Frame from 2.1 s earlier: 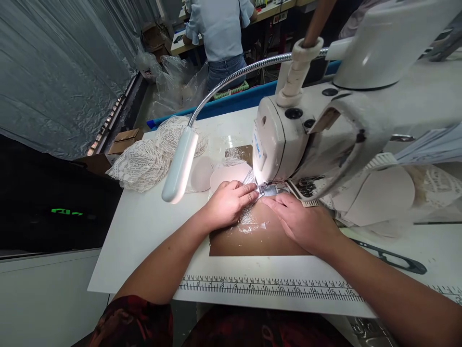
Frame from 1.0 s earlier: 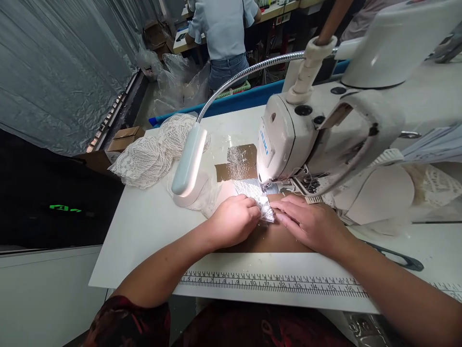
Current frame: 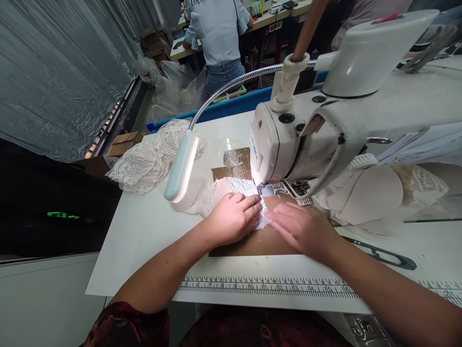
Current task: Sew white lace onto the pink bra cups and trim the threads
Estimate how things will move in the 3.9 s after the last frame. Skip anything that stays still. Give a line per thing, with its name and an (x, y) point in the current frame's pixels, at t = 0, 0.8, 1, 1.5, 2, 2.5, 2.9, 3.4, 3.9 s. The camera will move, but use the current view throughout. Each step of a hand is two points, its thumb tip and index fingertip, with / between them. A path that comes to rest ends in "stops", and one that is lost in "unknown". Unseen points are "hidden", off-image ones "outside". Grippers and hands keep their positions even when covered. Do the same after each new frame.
pink bra cup with white lace: (237, 197) (229, 186) (228, 183) (233, 232) (233, 240) (234, 246) (233, 255) (236, 269) (238, 271)
black thread snips: hidden hidden hidden hidden hidden (281, 225) (268, 227) (268, 219) (272, 230)
left hand: (258, 218)/(262, 205) (243, 200)/(250, 188) (245, 200)/(246, 185) (245, 244)/(252, 223) (235, 216)/(238, 210) (232, 221)/(233, 220) (254, 242)/(253, 219) (255, 240)/(254, 235) (255, 243)/(253, 241)
right hand: (274, 218)/(268, 218) (272, 210)/(260, 204) (272, 210)/(259, 204) (328, 252)/(313, 233) (363, 261)/(338, 246) (267, 236)/(265, 222) (255, 232)/(261, 242) (269, 220)/(260, 218) (262, 236)/(257, 228)

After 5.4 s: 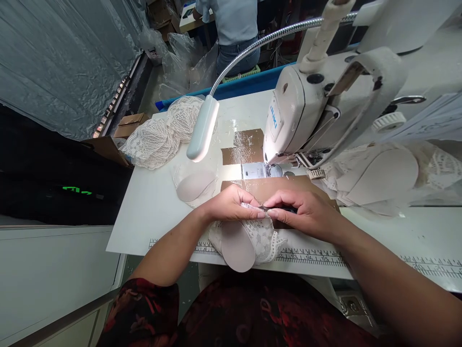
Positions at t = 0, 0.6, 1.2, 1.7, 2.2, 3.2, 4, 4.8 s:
pink bra cup with white lace: (245, 241) (247, 240) (248, 231) (251, 231) (254, 236) (256, 241) (261, 231) (258, 233)
black thread snips: (279, 208) (271, 210) (274, 201) (275, 196) (275, 207) (269, 208) (279, 201) (278, 201)
left hand: (267, 218)/(259, 219) (264, 216)/(265, 216) (252, 213)/(255, 200) (261, 208)/(251, 210) (263, 212)/(257, 216) (263, 214)/(262, 213) (250, 203)/(239, 204) (264, 202)/(260, 207)
right hand: (269, 212)/(265, 212) (261, 211)/(255, 199) (261, 205)/(262, 207) (269, 200)/(261, 195) (264, 209)/(259, 208) (260, 209)/(254, 198) (265, 204)/(266, 208) (268, 203)/(262, 200)

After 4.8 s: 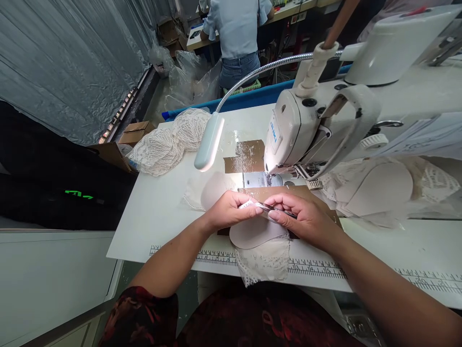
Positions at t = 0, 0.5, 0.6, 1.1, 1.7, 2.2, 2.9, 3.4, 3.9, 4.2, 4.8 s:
pink bra cup with white lace: (260, 241) (262, 242) (262, 242) (259, 241) (297, 252) (300, 254) stops
pink bra cup with white lace: (212, 191) (212, 191) (212, 191) (221, 193) (219, 212) (229, 228) (237, 235) (235, 234) (237, 237) stops
black thread snips: (279, 210) (276, 211) (276, 211) (287, 211) (290, 236) (262, 201) (266, 204) (267, 199) (268, 209) stops
left hand: (265, 211)/(261, 216) (267, 214)/(261, 219) (267, 213)/(257, 221) (229, 178)/(223, 176) (230, 192)/(231, 194) (241, 193)/(239, 198) (255, 213)/(248, 213) (256, 214)/(255, 213) (259, 217)/(252, 220) (260, 218)/(257, 220) (260, 218)/(251, 222)
right hand: (269, 212)/(264, 208) (267, 212)/(261, 212) (266, 211)/(261, 213) (271, 215)/(266, 199) (304, 238)/(301, 242) (252, 206)/(249, 202) (254, 207)/(263, 215) (269, 201)/(260, 197) (261, 211)/(257, 210) (260, 211)/(257, 214) (259, 212)/(258, 214)

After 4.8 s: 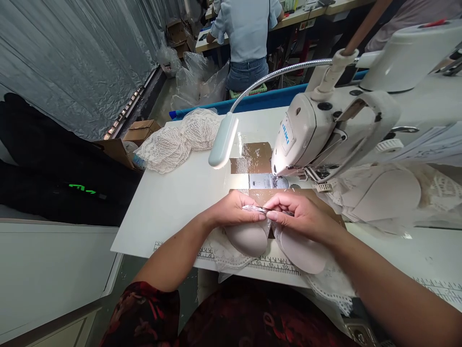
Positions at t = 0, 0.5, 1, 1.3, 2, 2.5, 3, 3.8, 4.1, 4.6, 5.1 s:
pink bra cup with white lace: (245, 238) (251, 239) (247, 228) (248, 229) (246, 227) (248, 229) (251, 236) (257, 218) (268, 219) (263, 207) (257, 196)
black thread snips: (275, 211) (276, 209) (277, 203) (278, 204) (275, 205) (273, 203) (272, 208) (283, 199) (290, 199) (286, 205) (282, 205)
left hand: (267, 219)/(257, 222) (258, 223)/(260, 218) (251, 206)/(251, 199) (261, 213)/(259, 207) (263, 205)/(259, 205) (261, 205)/(262, 208) (267, 214)/(255, 218) (241, 189)/(241, 189) (268, 218)/(270, 208) (258, 203)/(275, 195) (258, 198)/(275, 186)
right hand: (267, 212)/(265, 214) (265, 210)/(259, 204) (265, 206)/(265, 209) (266, 206)/(265, 211) (266, 208)/(261, 200) (269, 204)/(266, 204) (266, 210)/(261, 209) (279, 201)/(282, 203) (285, 202)/(290, 208) (289, 206)/(276, 198) (290, 205)/(277, 199)

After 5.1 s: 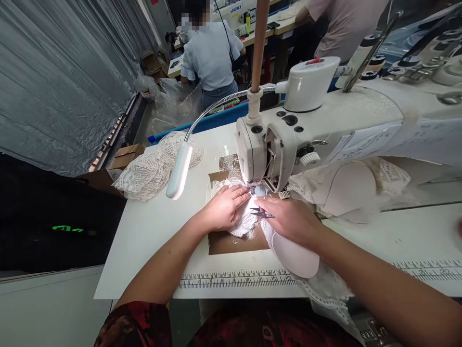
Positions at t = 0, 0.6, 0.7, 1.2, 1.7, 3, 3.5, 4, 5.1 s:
pink bra cup with white lace: (298, 258) (298, 258) (298, 258) (271, 257) (242, 255) hidden hidden hidden hidden
pink bra cup with white lace: (238, 208) (232, 200) (231, 200) (233, 200) (204, 236) hidden hidden hidden hidden
black thread snips: (262, 213) (260, 215) (260, 214) (259, 218) (258, 222) (308, 266) (379, 243) (369, 255) (327, 231)
left hand: (238, 210)/(253, 195) (245, 208)/(253, 197) (244, 207)/(251, 195) (241, 208)/(245, 193) (201, 227)/(197, 223) (270, 234)/(275, 211) (362, 237)/(358, 207) (380, 198)/(362, 197) (260, 286)/(251, 246)

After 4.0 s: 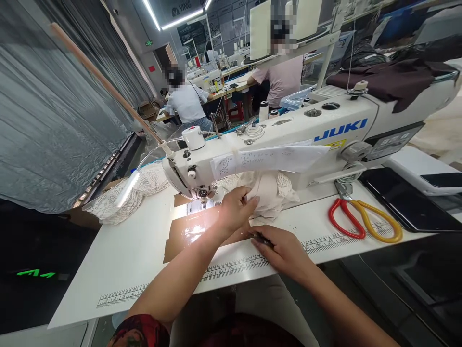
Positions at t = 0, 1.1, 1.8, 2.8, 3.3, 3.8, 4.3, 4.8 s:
black thread snips: (263, 240) (251, 231) stops
pink bra cup with white lace: hidden (171, 287) (178, 271) (175, 277) (197, 261) outside (196, 333) (186, 326)
pink bra cup with white lace: hidden hidden hidden hidden (139, 260) (112, 255) stops
left hand: (257, 198)/(254, 199) (169, 262)/(173, 238) (173, 261)/(177, 238) (181, 262)/(170, 235) (132, 242)/(130, 228) outside/(179, 303) (173, 331)/(185, 340) (180, 332)/(199, 280)
right hand: (254, 240)/(247, 232) (178, 274)/(175, 244) (183, 244)/(182, 245) (176, 234)/(174, 238) (218, 237)/(220, 231) outside (217, 333)/(215, 342) (190, 325)/(188, 303)

